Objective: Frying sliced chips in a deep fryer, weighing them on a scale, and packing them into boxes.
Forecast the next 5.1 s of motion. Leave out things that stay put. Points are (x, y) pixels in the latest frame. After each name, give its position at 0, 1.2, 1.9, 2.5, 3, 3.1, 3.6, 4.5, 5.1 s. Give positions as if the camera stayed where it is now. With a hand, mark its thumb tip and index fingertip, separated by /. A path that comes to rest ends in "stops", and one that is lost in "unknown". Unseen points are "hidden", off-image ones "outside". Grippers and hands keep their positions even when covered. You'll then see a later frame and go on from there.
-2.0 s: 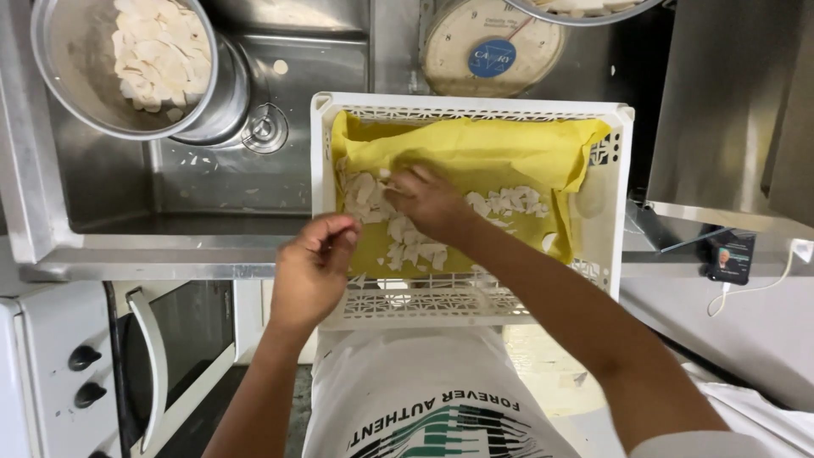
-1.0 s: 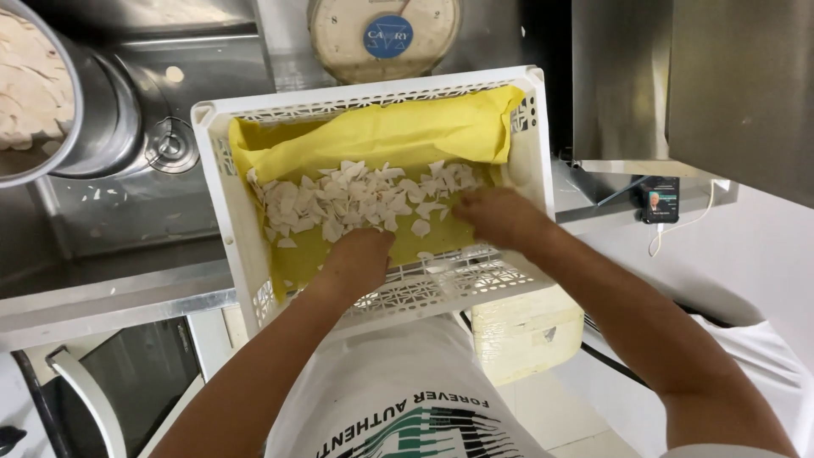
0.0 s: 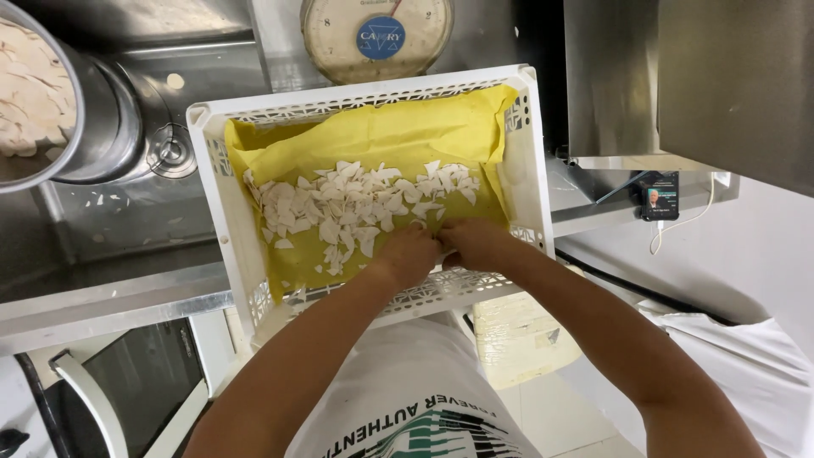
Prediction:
yellow cloth liner: (371, 188) (364, 175) (361, 206) (371, 220) (369, 216) (366, 217) (381, 224) (379, 221) (378, 213)
small pile of white sliced chips: (354, 206) (334, 199) (353, 204) (365, 201) (349, 204) (347, 205) (366, 204) (362, 188) (376, 186)
left hand: (430, 261)/(425, 259) (355, 275)/(334, 230) (367, 261)/(368, 253) (291, 245)/(302, 253) (270, 264)/(262, 228) (280, 261)/(261, 232) (268, 255)/(278, 230) (243, 200)/(247, 184) (270, 236)/(279, 211)
right hand: (446, 263)/(446, 247) (516, 179)/(505, 173) (409, 269)/(391, 218) (402, 260)/(393, 255) (477, 196)/(499, 168) (473, 193)/(489, 176) (491, 199)/(480, 181) (511, 170)/(507, 164) (499, 179)/(494, 158)

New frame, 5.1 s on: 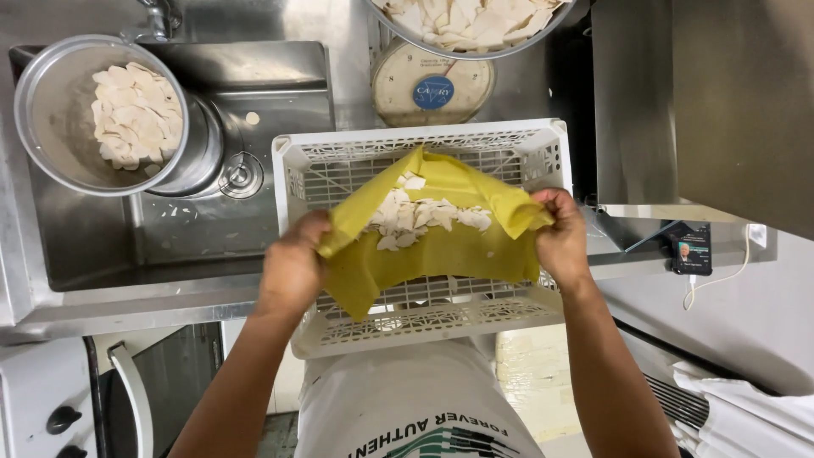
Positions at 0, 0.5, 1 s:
left hand: (322, 251)/(332, 230) (359, 290)/(365, 236) (348, 257)/(352, 234)
right hand: (530, 218)/(527, 198) (495, 263)/(492, 192) (502, 224)/(492, 200)

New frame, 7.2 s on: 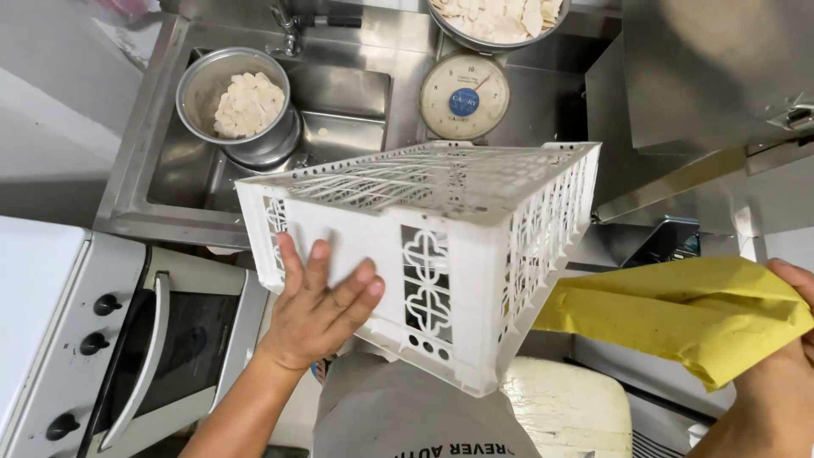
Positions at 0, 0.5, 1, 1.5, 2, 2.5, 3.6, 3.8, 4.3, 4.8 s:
white plastic crate: (426, 248) (208, 182) (121, 282) (48, 335) outside hidden hidden hidden hidden hidden
yellow cloth liner: (687, 312) (435, 222) (177, 131) outside outside hidden hidden hidden hidden hidden
bunch of white chip scraps: hidden (432, 218) (432, 218) (432, 218) (432, 218) (432, 218) hidden hidden (406, 214) (370, 221)
left hand: (375, 281)/(382, 284) (95, 355)/(48, 343) outside outside unknown

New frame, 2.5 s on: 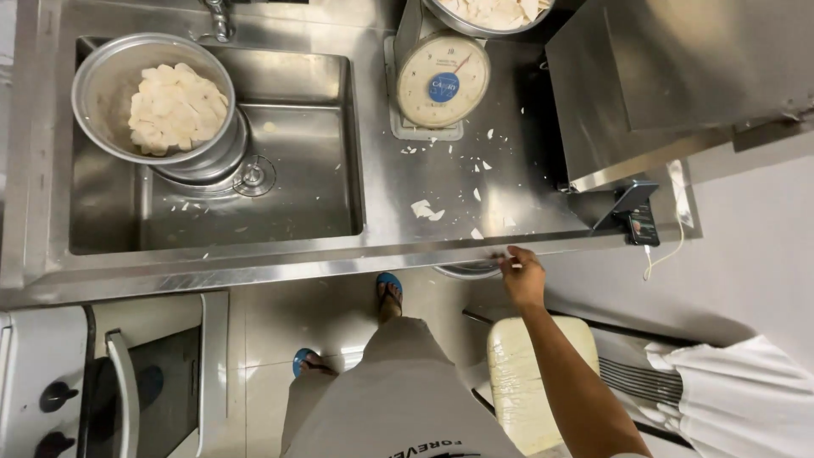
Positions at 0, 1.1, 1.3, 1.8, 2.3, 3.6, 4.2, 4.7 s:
bunch of white chip scraps: (426, 210) hidden hidden (394, 212) (355, 224) (397, 120) hidden hidden
right hand: (500, 261)/(507, 251) (442, 227)/(436, 218) (437, 221)/(432, 219) (402, 216)/(402, 204) (431, 218)/(433, 211) (427, 241)/(428, 241) outside outside

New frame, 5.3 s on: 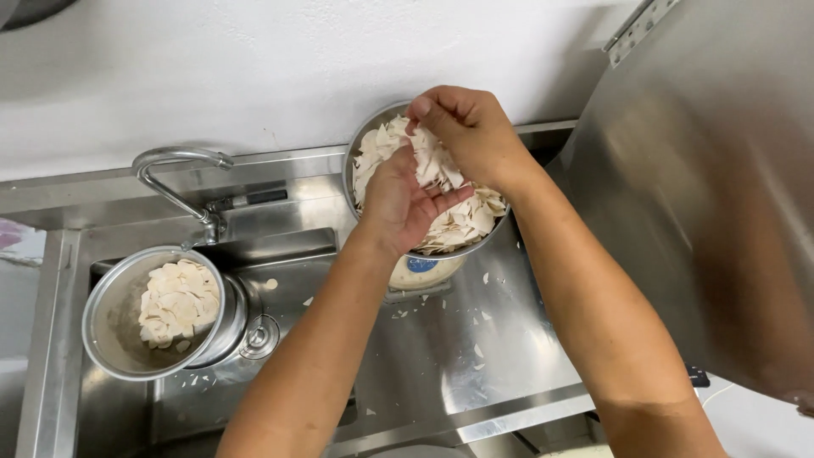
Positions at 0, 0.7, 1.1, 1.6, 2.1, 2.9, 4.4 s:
handful of white sliced chips: (432, 163) (428, 162) (440, 141) (442, 132) (415, 178) hidden hidden
left hand: (409, 136)/(425, 132) (410, 137)/(431, 135) (436, 145)/(442, 133) (420, 132)/(430, 127) (404, 202)/(403, 162) (399, 176)/(406, 153) (297, 412)/(299, 406)
right hand: (419, 99)/(410, 121) (440, 147)/(440, 126) (455, 133)/(449, 127) (461, 125)/(460, 118) (420, 202)/(413, 157) (452, 176)/(452, 144) (502, 228)/(502, 228)

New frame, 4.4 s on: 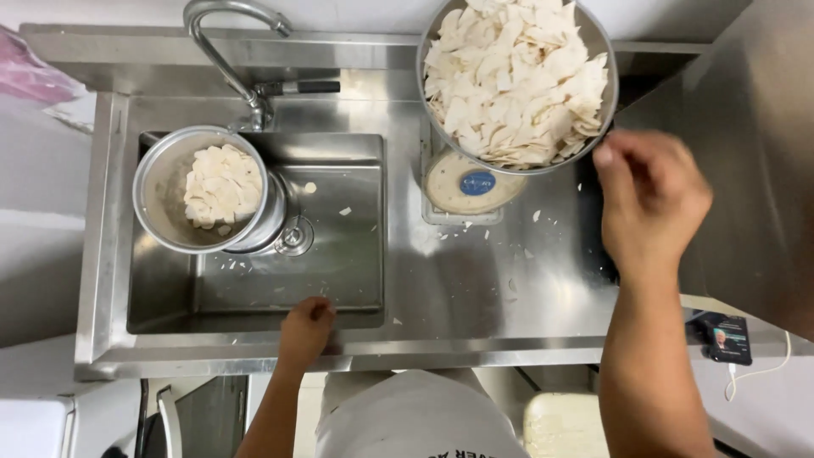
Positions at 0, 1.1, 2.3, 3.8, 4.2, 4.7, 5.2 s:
left hand: (329, 310)/(330, 305) (366, 308)/(365, 302) (388, 316)/(388, 307) (463, 152)/(434, 124) (449, 123)/(432, 108) (447, 79)/(430, 34) (465, 49)/(461, 30)
right hand: (600, 148)/(600, 148) (482, 259)/(477, 250) (493, 285)/(488, 265) (567, 140)/(582, 106) (482, 89)/(481, 58) (529, 51)/(525, 28) (545, 47)/(554, 8)

